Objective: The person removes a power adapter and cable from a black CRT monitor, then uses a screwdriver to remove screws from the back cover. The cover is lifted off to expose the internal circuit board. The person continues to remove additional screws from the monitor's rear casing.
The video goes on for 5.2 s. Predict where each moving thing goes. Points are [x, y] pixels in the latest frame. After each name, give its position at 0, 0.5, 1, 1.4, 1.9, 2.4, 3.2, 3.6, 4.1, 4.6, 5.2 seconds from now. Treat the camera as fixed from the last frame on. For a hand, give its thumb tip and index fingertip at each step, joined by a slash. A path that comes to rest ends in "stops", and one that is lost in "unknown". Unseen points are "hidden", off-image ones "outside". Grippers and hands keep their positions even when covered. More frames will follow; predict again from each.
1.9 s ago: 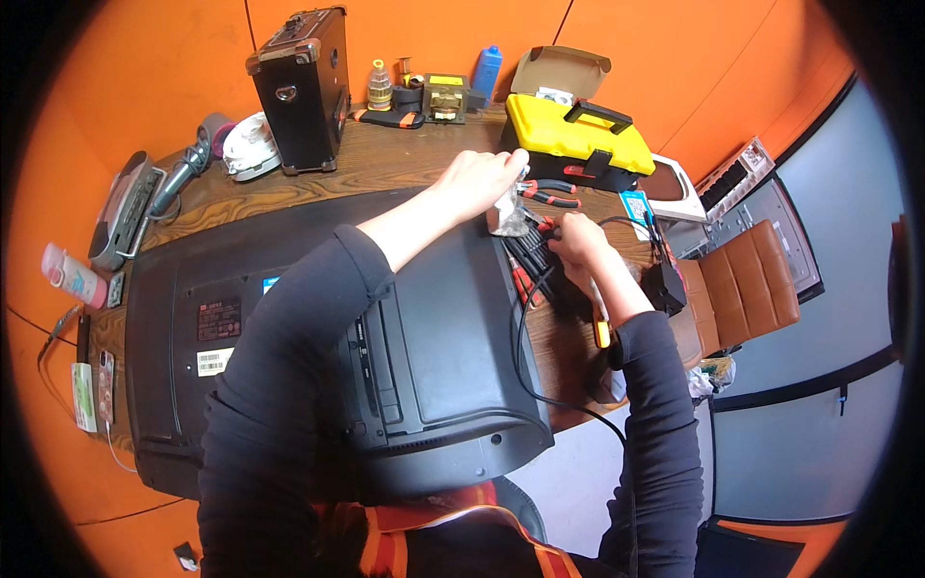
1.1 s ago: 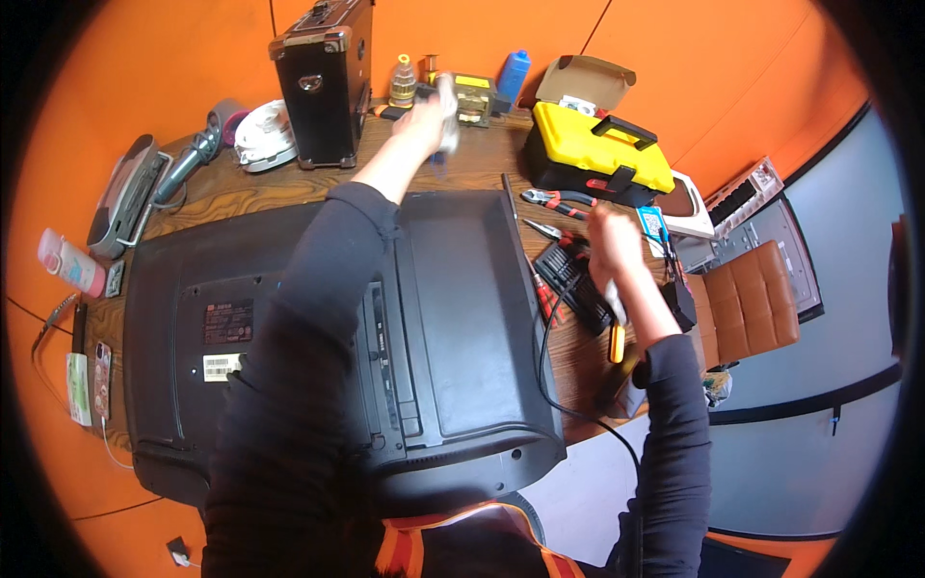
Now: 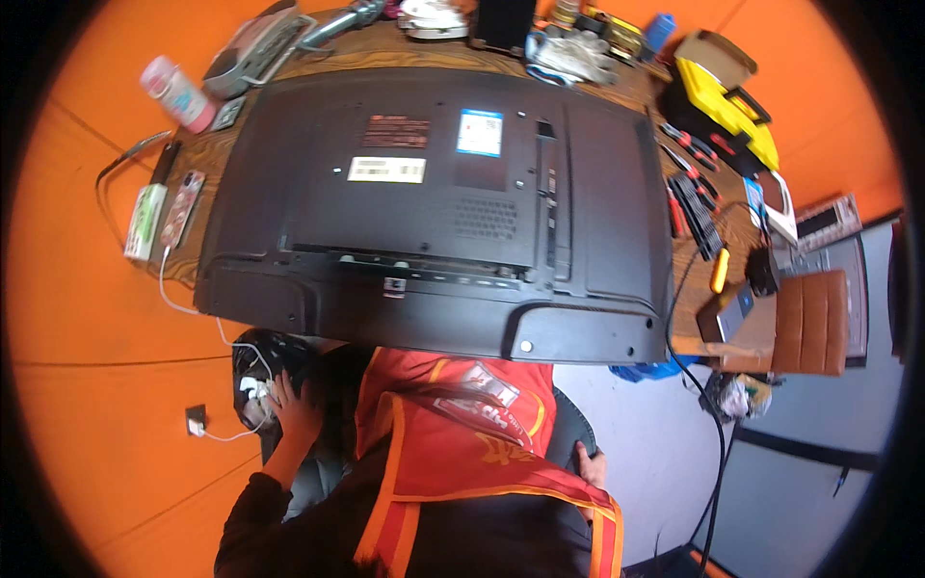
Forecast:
red-handled screwdriver: [675, 214] [675, 214] [675, 214] [675, 214] [676, 209] [673, 200] [687, 244] [705, 231] [657, 82] [653, 111] [623, 116]
left hand: [318, 402]/[306, 378] [295, 384]/[283, 393] [293, 359]/[285, 372] [293, 359]/[287, 373] [293, 358]/[289, 373] [289, 358]/[286, 375] [274, 395]/[265, 391] [225, 302]/[219, 287] [457, 238]/[471, 177] [437, 251]/[463, 188] [426, 282]/[467, 185]
right hand: [580, 444]/[589, 448] [583, 415]/[588, 428] [554, 414]/[563, 415] [679, 205]/[683, 193] [680, 228]/[685, 226] [673, 209]/[682, 213] [683, 239]/[681, 224] [708, 225]/[725, 202] [636, 78]/[652, 68] [633, 115]/[691, 93] [620, 116]/[650, 90]

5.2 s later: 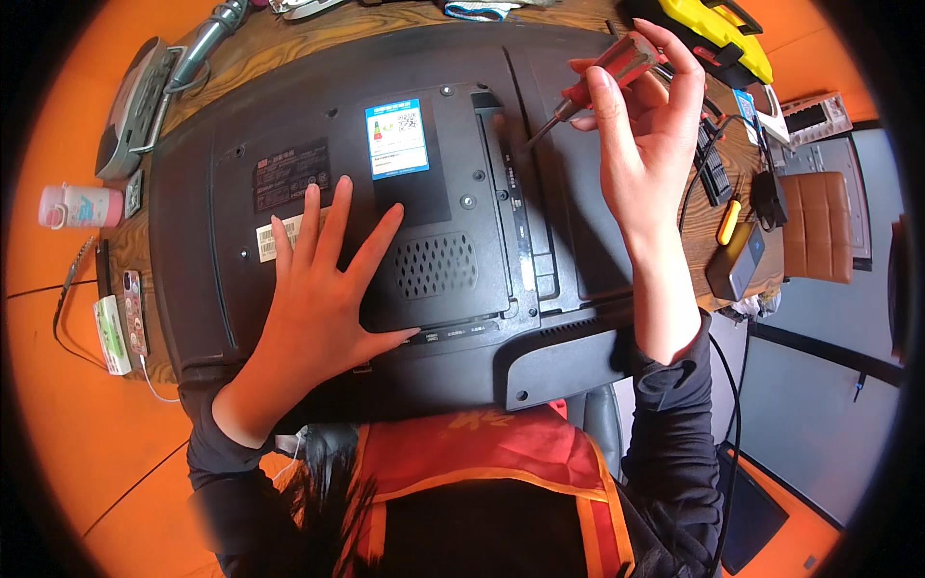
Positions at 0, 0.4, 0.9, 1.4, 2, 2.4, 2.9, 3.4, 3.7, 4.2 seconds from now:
red-handled screwdriver: [601, 78] [653, 309] [624, 328] [704, 144] [645, 97] [648, 102] [698, 135] [666, 110] stops
yellow-handled screwdriver: [728, 221] [728, 221] [728, 221] [728, 221] [728, 221] [728, 221] [728, 221] [728, 221] [716, 191] [759, 116]
black cable: [685, 202] [685, 202] [685, 202] [685, 202] [685, 202] [685, 202] [685, 202] [690, 225] [685, 241] [685, 241]
right hand: [594, 72]/[634, 25] [657, 300]/[757, 253] [626, 312]/[703, 285] [695, 158]/[714, 118] [646, 101]/[651, 83] [653, 112]/[658, 93] [687, 137]/[691, 129] [707, 140]/[718, 129] [719, 177]/[726, 177] [763, 112]/[763, 92]

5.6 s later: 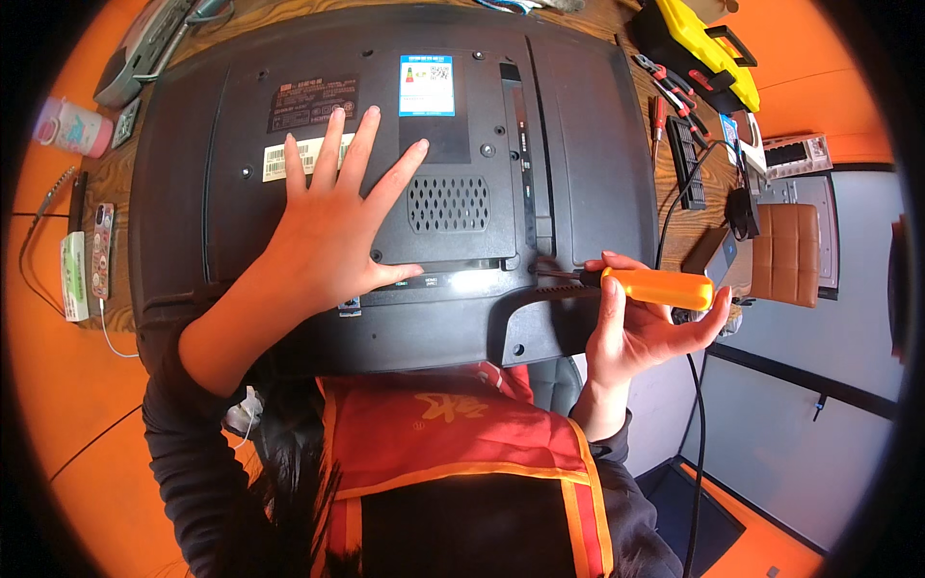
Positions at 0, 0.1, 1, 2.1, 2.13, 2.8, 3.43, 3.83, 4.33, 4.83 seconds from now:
yellow-handled screwdriver: [653, 286] [653, 286] [661, 259] [629, 276] [629, 275] [610, 244] [626, 271] [636, 280] [660, 255] [710, 271]
right hand: [604, 279]/[718, 281] [607, 279]/[718, 275] [680, 242]/[717, 247] [602, 310]/[678, 270] [601, 309]/[678, 268] [606, 243]/[625, 208] [607, 239]/[629, 202] [608, 223]/[623, 181] [621, 220]/[688, 158] [677, 233]/[741, 186]

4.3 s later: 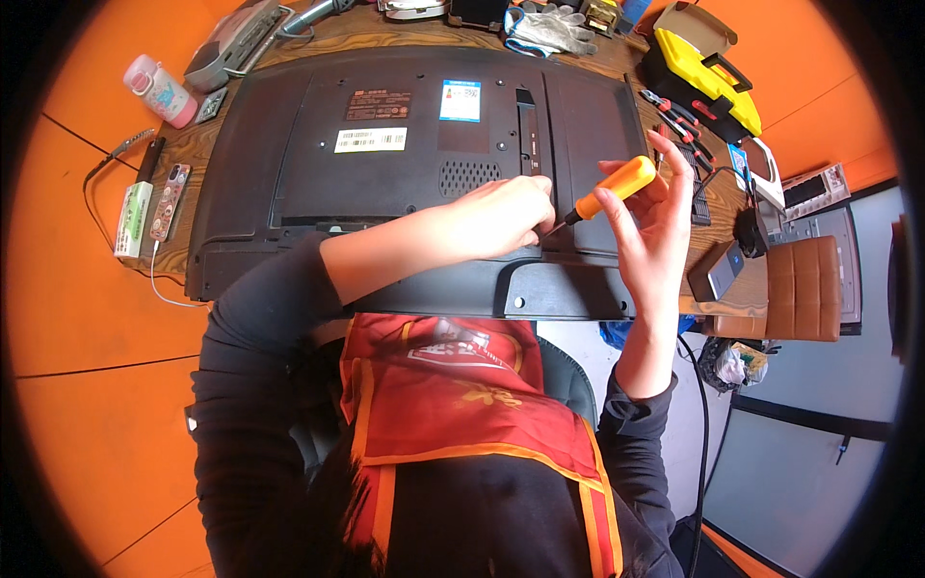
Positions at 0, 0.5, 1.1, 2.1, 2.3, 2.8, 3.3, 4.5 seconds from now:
yellow-handled screwdriver: [616, 188] [659, 194] [639, 107] [345, 8] [372, 19] [375, 7] [378, 8] outside
small dark screw: hidden [551, 232] hidden hidden hidden [284, 135] hidden [252, 141]
left hand: [536, 241]/[540, 229] [550, 240]/[544, 232] [423, 185]/[424, 209] [264, 119]/[278, 120] [271, 125]/[291, 116] [267, 142]/[282, 133] [279, 141]/[303, 134] [258, 122]/[267, 109]
right hand: [600, 189]/[648, 136] [645, 193]/[695, 149] [666, 103]/[654, 78] [339, 7]/outside [359, 19]/outside [366, 9]/outside [367, 8]/outside outside

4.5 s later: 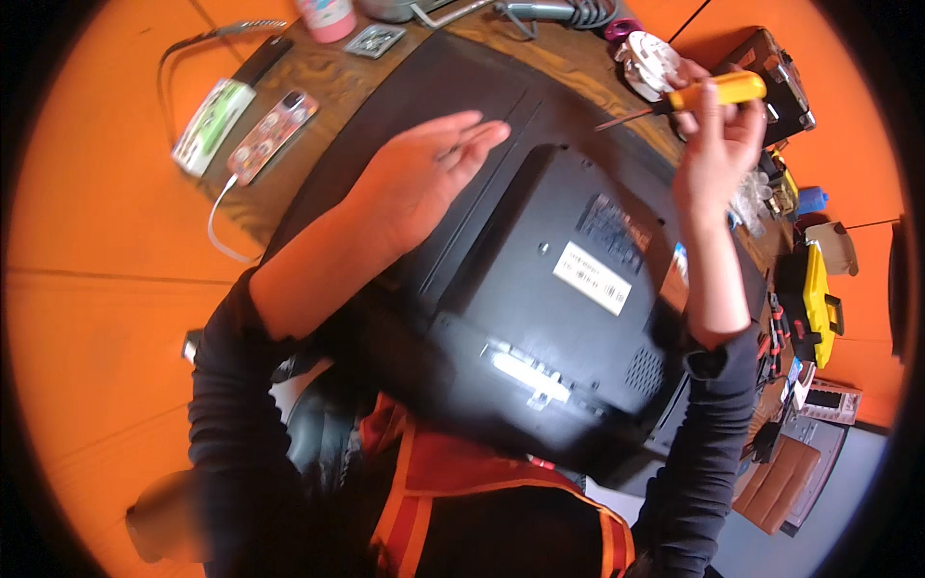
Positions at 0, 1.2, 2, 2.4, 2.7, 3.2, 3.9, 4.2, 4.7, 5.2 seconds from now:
yellow-handled screwdriver: [715, 92] [514, 290] [463, 341] [465, 310] [479, 306] [484, 288] [489, 313] [481, 323] [478, 324] [480, 305]
left hand: [471, 143]/[480, 121] [407, 413]/[420, 415] [448, 317]/[447, 295] [461, 303]/[455, 285] [462, 304]/[456, 284] [467, 298]/[458, 279] [466, 310]/[459, 288] [462, 311]/[456, 291] [467, 306]/[462, 283] [462, 302]/[458, 282]
right hand: [706, 84]/[725, 74] [468, 300]/[531, 245] [455, 354]/[468, 316] [443, 290]/[485, 279] [464, 297]/[492, 280] [484, 275]/[517, 256] [497, 326]/[502, 304] [499, 330]/[501, 310] [475, 326]/[500, 307] [510, 309]/[509, 289]

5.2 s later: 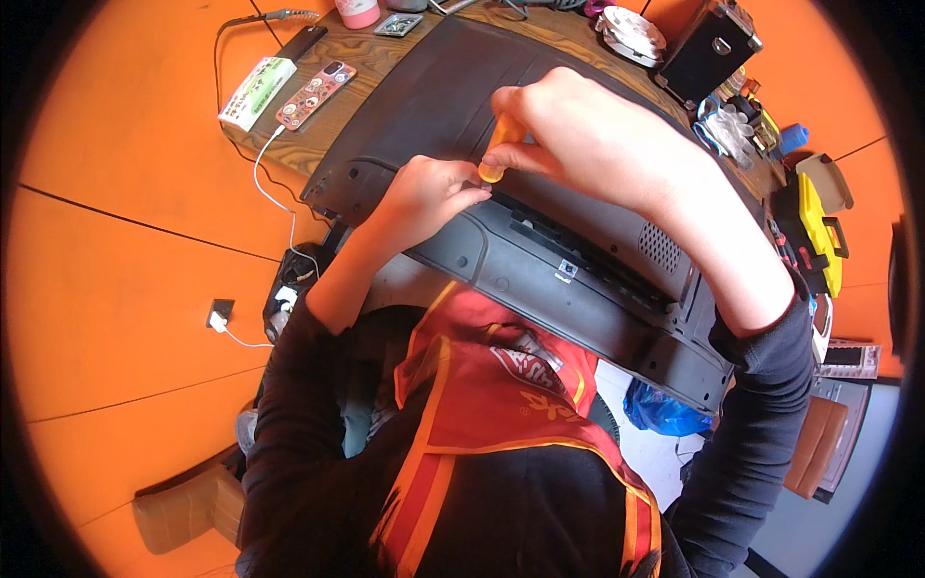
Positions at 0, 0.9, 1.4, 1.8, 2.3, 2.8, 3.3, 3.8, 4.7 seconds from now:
yellow-handled screwdriver: [502, 146] [505, 154] [507, 141] [515, 141] [586, 76] [715, 231] [720, 308] [667, 289] [635, 268]
left hand: [486, 194]/[482, 181] [478, 195]/[479, 174] [491, 192]/[484, 173] [460, 199]/[461, 183] [455, 184]/[451, 183] [401, 164]/[394, 193] [409, 166]/[425, 116] [387, 155]/[422, 119] [386, 153]/[423, 121]
right hand: [524, 148]/[521, 129] [505, 155]/[508, 145] [505, 145]/[517, 128] [525, 143]/[525, 130] [603, 87]/[585, 62] [742, 255]/[727, 226] [715, 307]/[796, 287] [661, 288]/[721, 276] [634, 288]/[668, 239]

